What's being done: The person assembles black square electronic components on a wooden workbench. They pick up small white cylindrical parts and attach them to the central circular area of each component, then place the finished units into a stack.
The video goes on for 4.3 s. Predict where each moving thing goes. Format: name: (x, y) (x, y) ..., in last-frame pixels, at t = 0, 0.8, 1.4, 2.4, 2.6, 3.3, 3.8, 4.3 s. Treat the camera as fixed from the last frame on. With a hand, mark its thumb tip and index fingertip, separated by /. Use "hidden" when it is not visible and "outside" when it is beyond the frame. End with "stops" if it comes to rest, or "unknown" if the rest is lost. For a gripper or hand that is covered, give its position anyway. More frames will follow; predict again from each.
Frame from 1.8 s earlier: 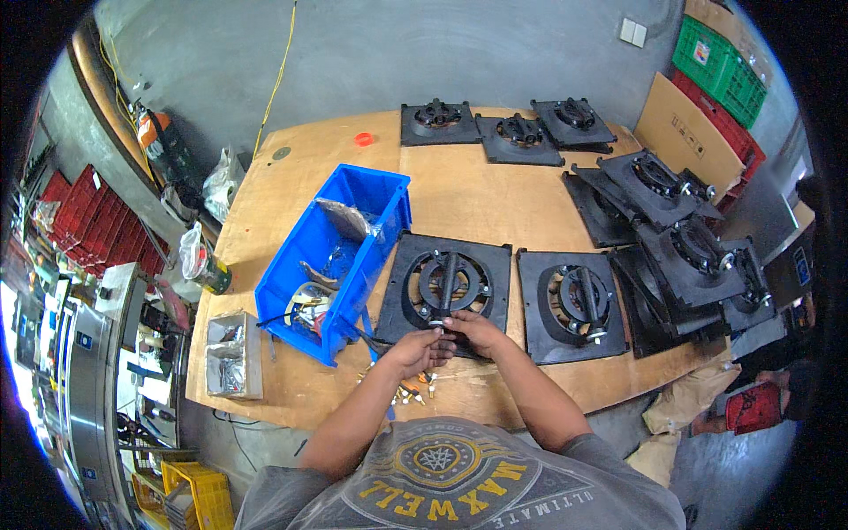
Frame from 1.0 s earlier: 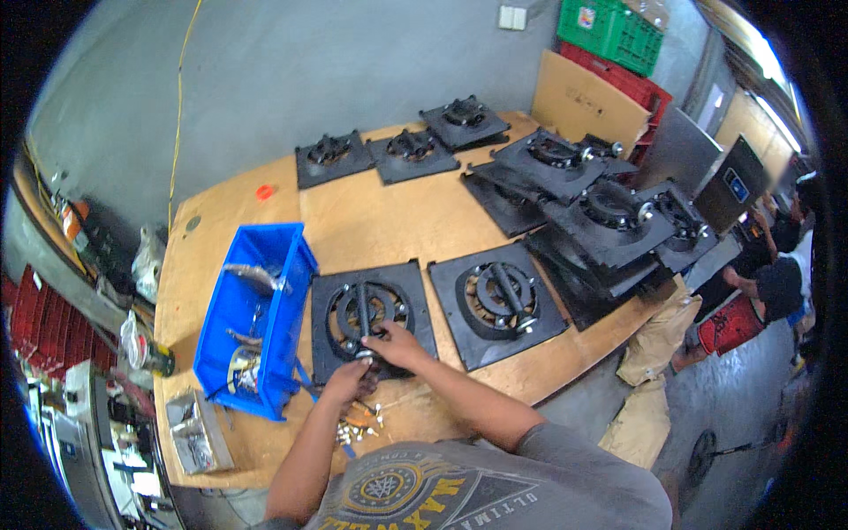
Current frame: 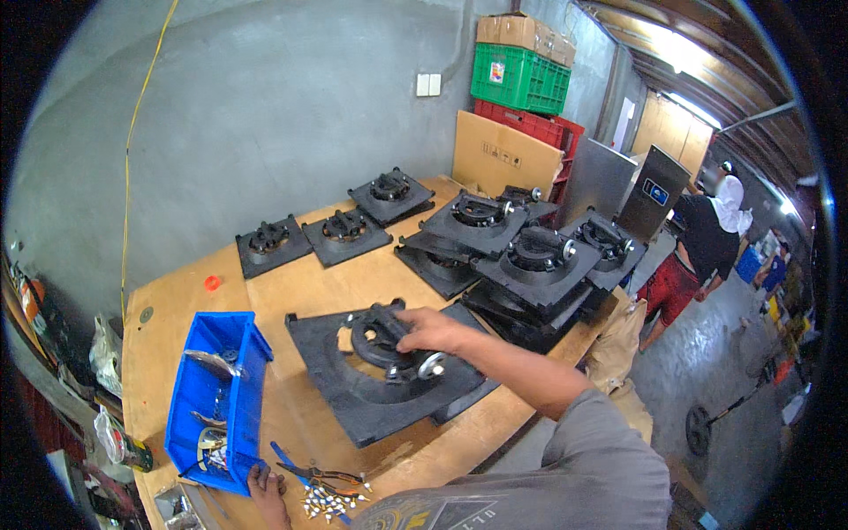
black square burner plate: (384, 360) (448, 352) (451, 356) (421, 353) stops
black square burner plate: (346, 235) (346, 235) (346, 235) (337, 239) (342, 255) (309, 323) (302, 340) (302, 340)
left hand: (269, 476)/(256, 466) (330, 493)/(321, 491) (321, 469)/(313, 465) (322, 397)/(305, 390) (320, 393)/(304, 386) (316, 395)/(288, 387) (316, 403)/(294, 399) (313, 406)/(290, 394)
right hand: (400, 349)/(389, 329) (460, 348)/(454, 316) (454, 363)/(454, 334) (340, 241)/(352, 228) (343, 259)/(350, 241) (302, 349)/(305, 342) (369, 229)/(377, 219) (380, 230)/(396, 212)

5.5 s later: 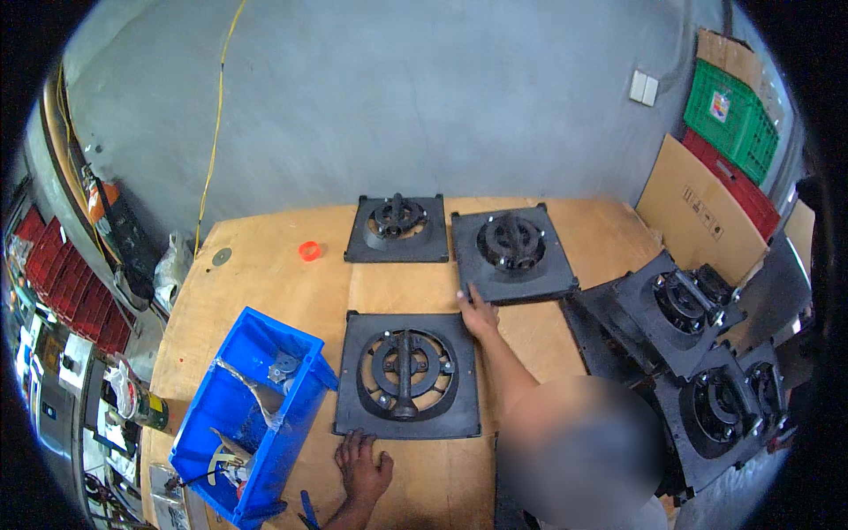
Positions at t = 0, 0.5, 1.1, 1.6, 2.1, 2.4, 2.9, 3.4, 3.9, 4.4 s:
black square burner plate: (407, 372) (407, 372) (407, 372) (397, 388) (378, 400) (368, 404) stops
stacked pair of black burner plates: (513, 252) (499, 271) (500, 283) (495, 290) (493, 324) (491, 334) stops
left hand: (385, 456)/(370, 439) (389, 452)/(375, 435) (402, 451)/(377, 426) (398, 447)/(365, 420) (385, 446)/(361, 431) (368, 466)/(358, 456) outside outside outside (357, 528)/(348, 515)
right hand: (455, 294)/(472, 282) (463, 335)/(480, 317) (472, 347)/(485, 331) (455, 357)/(468, 333) (428, 392)/(455, 360) (440, 394)/(465, 366) (412, 505)/(411, 486) outside outside outside

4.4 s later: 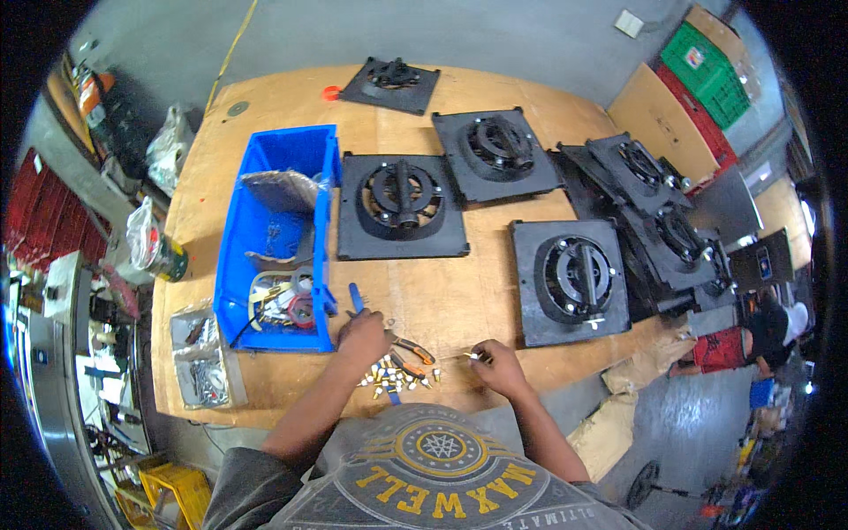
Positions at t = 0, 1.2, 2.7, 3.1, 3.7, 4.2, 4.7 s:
small brass fitting with white tape: (473, 355) (430, 361) (440, 310) (441, 315) (430, 329) (432, 319) (434, 319)
left hand: (389, 334)/(377, 324) (419, 350)/(424, 351) (314, 212)/(300, 193) (301, 175)/(294, 175) (283, 210)/(274, 214) (273, 210)/(262, 213) (303, 195)/(303, 190)
right hand: (470, 363)/(475, 353) (435, 368)/(439, 352) (433, 315)/(431, 309) (428, 322)/(428, 315) (417, 338)/(416, 327) (420, 329)/(420, 321) (424, 331)/(423, 321)

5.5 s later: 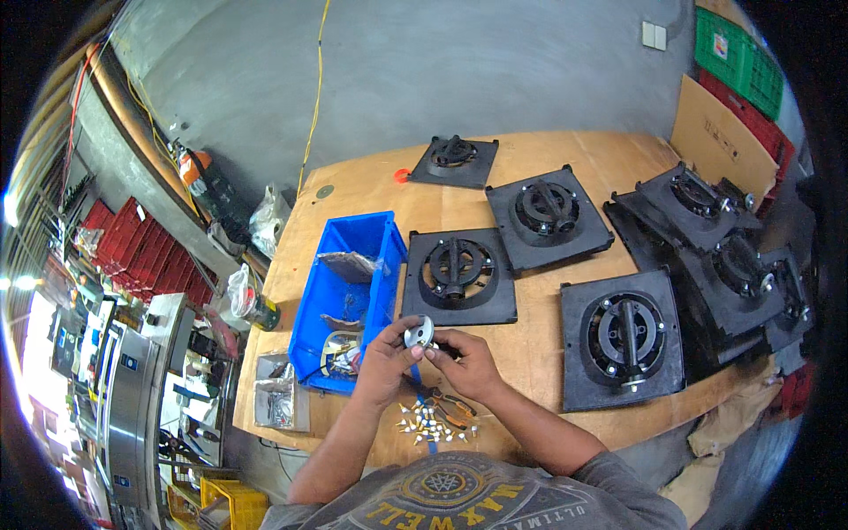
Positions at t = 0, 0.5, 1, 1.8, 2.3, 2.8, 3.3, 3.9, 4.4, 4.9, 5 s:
small brass fitting with white tape: (432, 346) (433, 365) (437, 363) (451, 302) (450, 303) stops
round silver metal disc: (419, 334) (419, 359) (430, 351) (454, 296) stops
left hand: (421, 346)/(416, 320) (422, 377)/(411, 336) (435, 363)/(433, 341) (450, 288)/(450, 308) (451, 288)/(452, 299) (455, 286)/(453, 295) stops
right hand: (428, 354)/(426, 338) (431, 372)/(428, 355) (432, 365)/(438, 353) (445, 305)/(447, 307) (449, 302)/(446, 307) (452, 303)/(445, 304) (453, 303)/(445, 305) (462, 304)/(453, 311) (457, 305)/(455, 311) (451, 314)/(449, 321) (454, 317)/(453, 323)

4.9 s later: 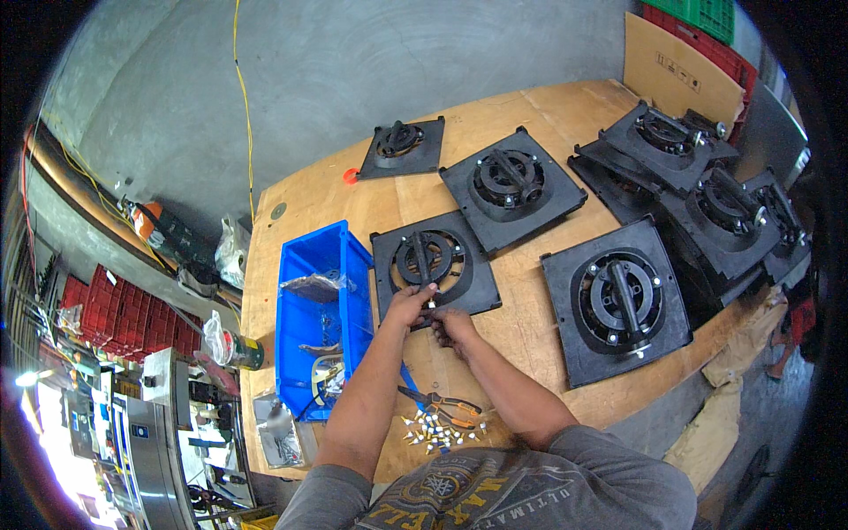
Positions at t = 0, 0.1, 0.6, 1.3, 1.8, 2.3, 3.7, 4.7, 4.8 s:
small brass fitting with white tape: (432, 305) (433, 306) (435, 305) (437, 304) (448, 303) (446, 303) (453, 299) stops
left hand: (433, 284)/(431, 295) (434, 285)/(431, 295) (433, 285)/(433, 294) (443, 282)/(439, 294) (453, 287)/(444, 297) stops
right hand: (433, 312)/(432, 320) (437, 314)/(437, 321) (427, 307)/(439, 307) (428, 311)/(445, 315) (457, 306)/(439, 315) (441, 305)/(453, 307) (457, 298)/(443, 305) (460, 297)/(456, 307) (454, 297)/(453, 307)

